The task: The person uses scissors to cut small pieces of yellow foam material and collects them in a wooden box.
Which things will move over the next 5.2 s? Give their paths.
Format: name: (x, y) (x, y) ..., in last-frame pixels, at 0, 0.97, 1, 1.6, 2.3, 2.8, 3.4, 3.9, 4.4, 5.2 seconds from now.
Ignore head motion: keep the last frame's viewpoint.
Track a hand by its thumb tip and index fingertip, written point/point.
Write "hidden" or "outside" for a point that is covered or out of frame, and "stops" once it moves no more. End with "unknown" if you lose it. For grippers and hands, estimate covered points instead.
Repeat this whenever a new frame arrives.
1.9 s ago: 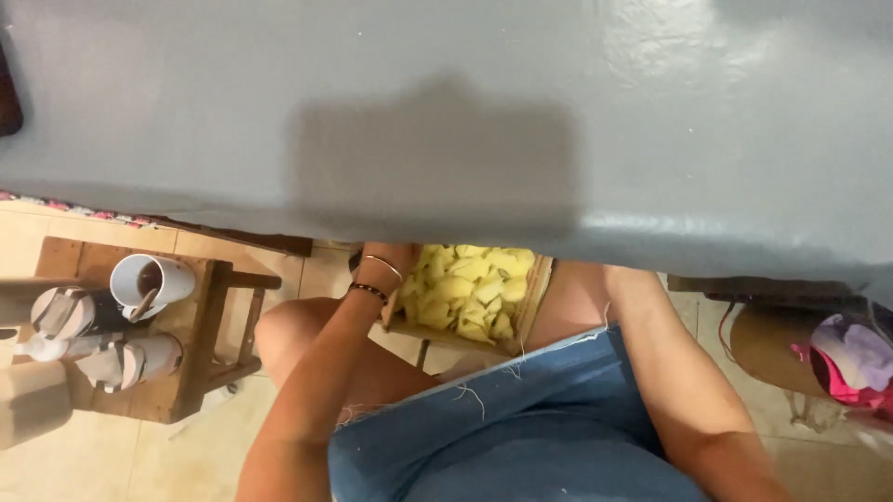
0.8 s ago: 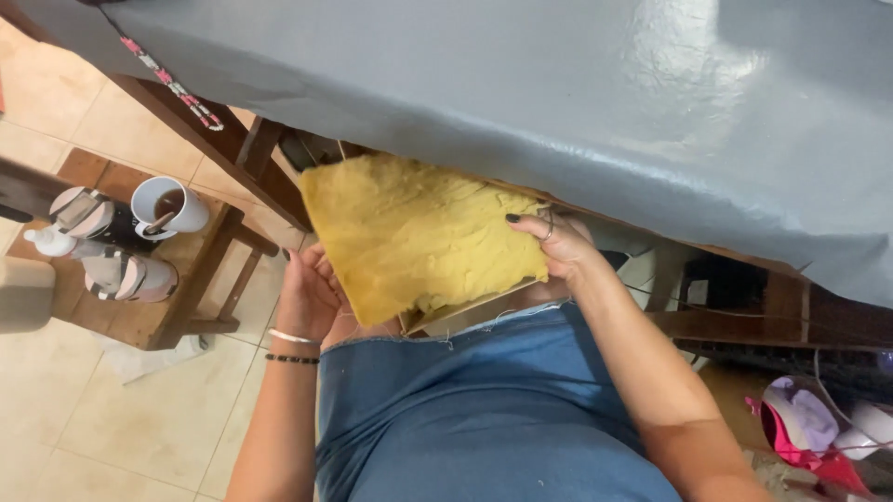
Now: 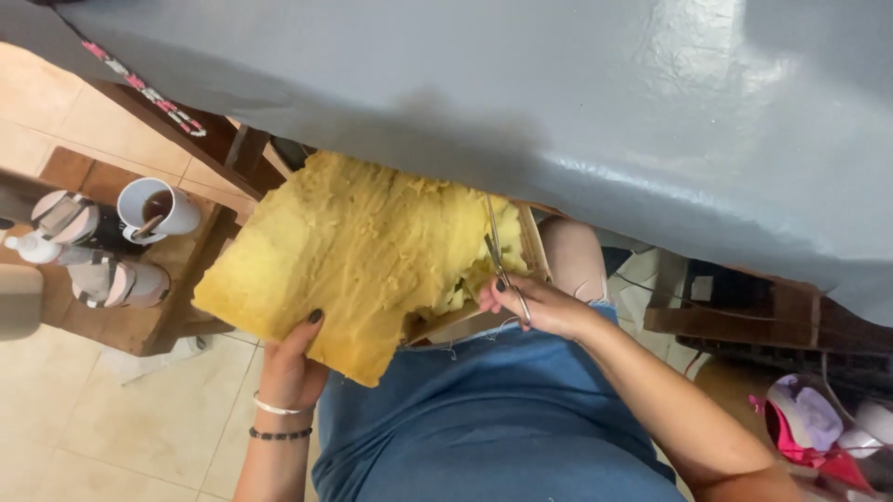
yellow foam sheet: (356, 261) (327, 250) (328, 250) (340, 258) (323, 266) (333, 279) (320, 273) (324, 273) (321, 274) (337, 282)
metal scissors: (500, 265) (498, 252) (499, 255) (477, 251) (497, 262) (489, 266) (492, 257) (479, 260) stops
left hand: (321, 315)/(303, 275) (309, 308)/(299, 270) (309, 307)/(299, 269) (332, 316)/(315, 276) (301, 326)/(287, 282) (313, 347)/(306, 305) (300, 341)/(290, 301) (310, 340)/(299, 295) (301, 339)/(288, 297) (318, 343)/(311, 305)
right hand: (493, 282)/(482, 302) (498, 263)/(484, 301) (499, 270)/(485, 308) (466, 253)/(468, 287) (498, 295)/(502, 297) (473, 291)/(494, 287) (489, 268)/(492, 301) (466, 274)/(481, 302) stops

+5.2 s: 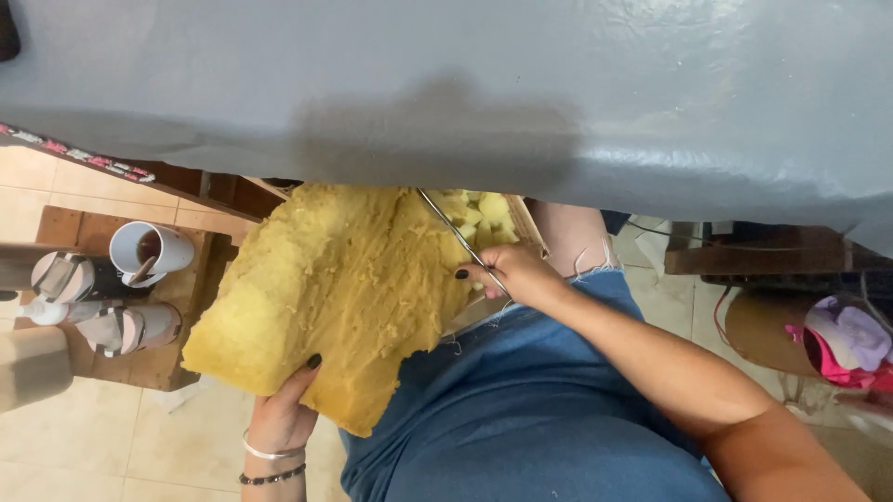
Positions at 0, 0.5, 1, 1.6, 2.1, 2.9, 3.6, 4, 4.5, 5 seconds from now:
yellow foam sheet: (329, 296) (219, 341) (305, 300) (340, 209) (370, 201) (370, 201) (375, 202) (331, 289) (304, 356) (356, 263)
metal scissors: (467, 247) (498, 240) (509, 260) (522, 259) (548, 251) (518, 259) (419, 287) (489, 341) (442, 284) (518, 257)
left hand: (317, 364)/(305, 327) (233, 441)/(167, 416) (311, 387)/(317, 363) (395, 217)/(407, 180) (356, 295)/(348, 297) (379, 323)/(379, 296) (385, 272)/(361, 238) (346, 299)/(292, 261) (315, 444)/(311, 380) (346, 335)/(336, 301)
right hand: (461, 267)/(481, 291) (492, 267)/(509, 283) (506, 287)/(512, 303) (517, 277)/(514, 307) (543, 262)/(527, 285) (509, 288)/(506, 301) (463, 284)/(424, 239) (460, 370)/(453, 306) (424, 331)/(428, 320) (513, 287)/(524, 291)

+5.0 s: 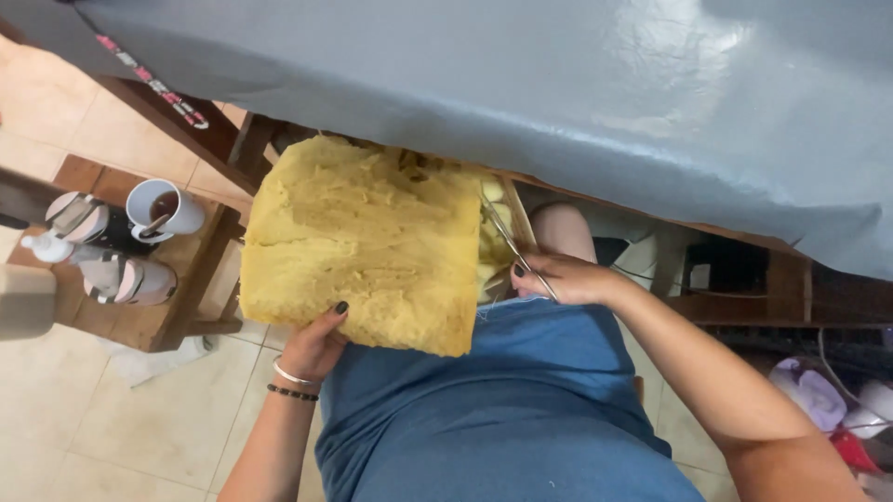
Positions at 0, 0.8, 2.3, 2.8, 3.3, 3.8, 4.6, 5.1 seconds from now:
yellow foam sheet: (363, 247) (337, 252) (346, 257) (342, 251) (350, 257) (344, 257) (360, 249) (360, 257)
metal scissors: (518, 251) (482, 224) (474, 248) (463, 230) (483, 272) (468, 244) (468, 237) (492, 232)
left hand: (344, 309)/(340, 276) (317, 313)/(314, 288) (330, 312)/(327, 280) (329, 308)/(321, 274) (342, 319)/(333, 283) (344, 317)/(337, 308) (354, 306)/(348, 306) (348, 315)/(346, 288)
right hand: (510, 275)/(518, 285) (476, 245)/(495, 265) (471, 280)/(490, 271) (460, 261)/(482, 279) (468, 289)/(476, 275) (464, 266)/(484, 291) (463, 263)/(487, 278) (492, 250)/(511, 268)

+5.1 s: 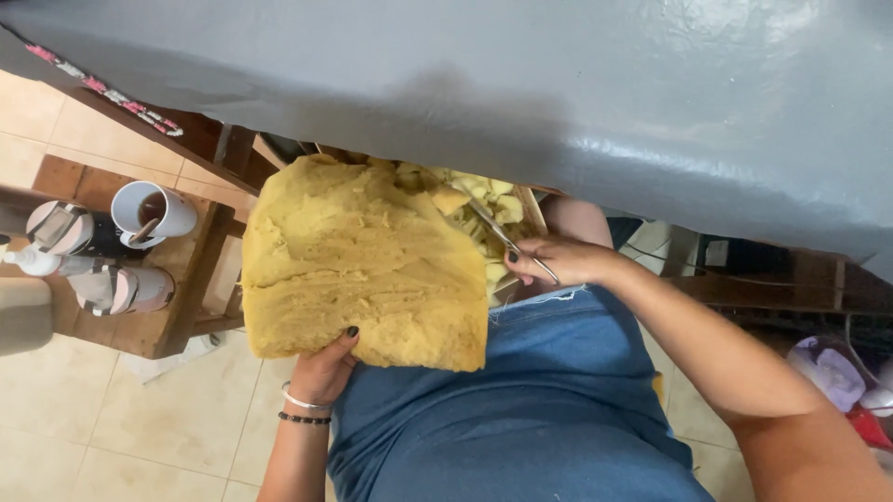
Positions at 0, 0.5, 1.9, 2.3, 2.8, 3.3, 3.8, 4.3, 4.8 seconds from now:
yellow foam sheet: (363, 265) (376, 274) (379, 271) (365, 261) (383, 231) (428, 211) (386, 216) (317, 226) (335, 235)
metal scissors: (505, 240) (487, 247) (495, 242) (512, 236) (523, 249) (578, 202) (531, 238) (485, 274) (466, 254)
left hand: (354, 330)/(350, 300) (364, 332)/(362, 304) (367, 325)/(363, 304) (357, 327)/(349, 299) (390, 300)/(383, 282) (401, 268)/(394, 247) (419, 257)/(411, 231) (422, 248)/(398, 254) (432, 245)/(427, 243)
right hand: (507, 260)/(526, 277) (495, 289)/(518, 263) (489, 263)/(519, 274) (515, 269)/(528, 274) (509, 276)/(506, 287) (549, 189)/(566, 206) (560, 190)/(560, 186) (482, 316)/(489, 309) (460, 279)/(465, 299)

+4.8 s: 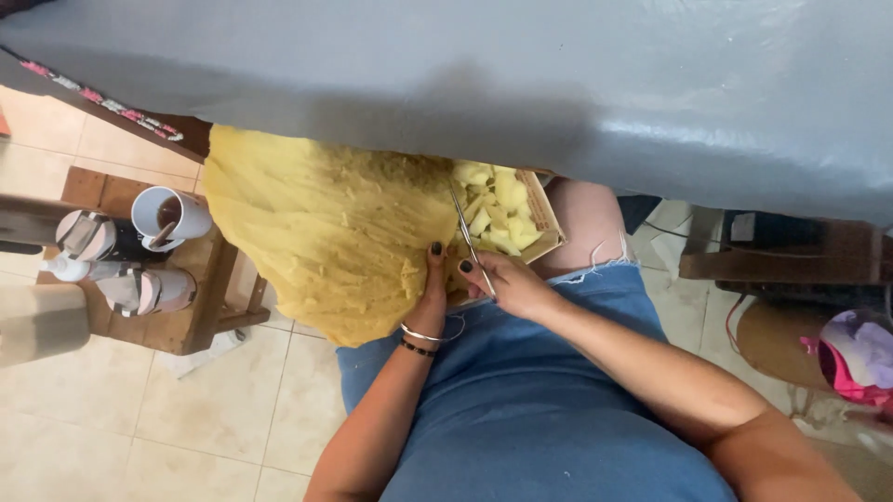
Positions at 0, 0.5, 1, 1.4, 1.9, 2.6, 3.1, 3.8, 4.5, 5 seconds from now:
yellow foam sheet: (335, 227) (335, 228) (343, 236) (341, 239) (360, 247) (351, 251) (343, 255) (381, 256) (364, 253) (364, 230)
metal scissors: (467, 240) (473, 235) (469, 249) (462, 234) (472, 253) (489, 241) (498, 276) (475, 239) (493, 231) (492, 261)
left hand: (431, 232)/(429, 231) (420, 249)/(400, 235) (429, 260)/(426, 251) (424, 256)/(420, 247) (439, 291)/(415, 266) (423, 303)/(421, 290) (417, 309)/(414, 295) (438, 319)/(445, 311) (425, 305)/(430, 305) (458, 258)/(436, 244)
right hand: (461, 265)/(469, 286) (471, 255)/(483, 282) (463, 277)/(479, 291) (458, 261)/(475, 290) (455, 265)/(475, 287) (490, 250)/(491, 290) (494, 314)/(512, 313) (466, 258)/(482, 292) (494, 244)/(498, 282) (482, 299)/(512, 277)

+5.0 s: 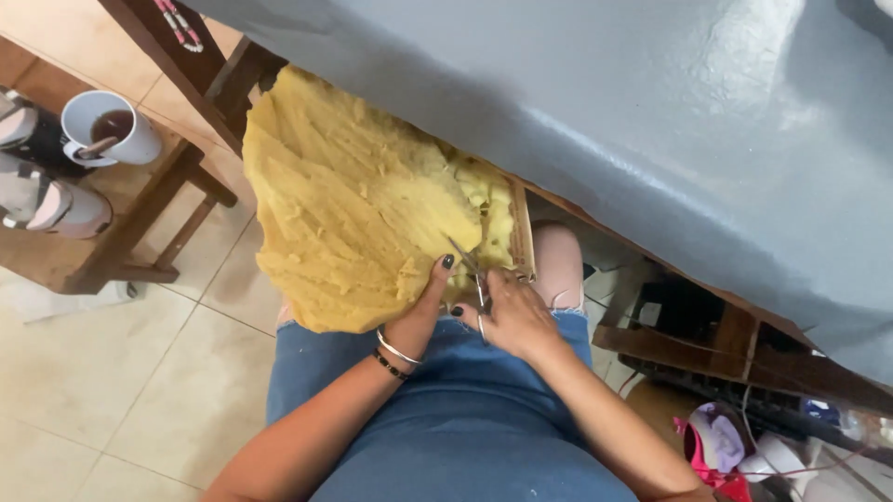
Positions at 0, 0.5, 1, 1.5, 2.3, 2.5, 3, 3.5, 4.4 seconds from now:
yellow foam sheet: (356, 209) (332, 195) (339, 198) (331, 199) (225, 257) (285, 266) (419, 233) (434, 244) (384, 234)
metal scissors: (474, 276) (456, 262) (456, 262) (465, 264) (520, 279) (515, 280) (537, 282) (524, 279) (487, 287)
left hand: (444, 264)/(420, 246) (455, 276)/(434, 260) (431, 276)/(413, 260) (424, 280)/(406, 264) (225, 352)/(216, 329) (261, 333)/(236, 292) (336, 217)/(365, 191) (502, 201)/(460, 187) (421, 256)/(434, 198)
right hand: (458, 310)/(486, 297) (445, 294)/(454, 333) (445, 280)/(454, 320) (468, 283)/(478, 320) (525, 294)/(496, 323) (519, 295)/(486, 319) (539, 286)/(500, 299) (516, 297)/(498, 316) (479, 316)/(487, 316)

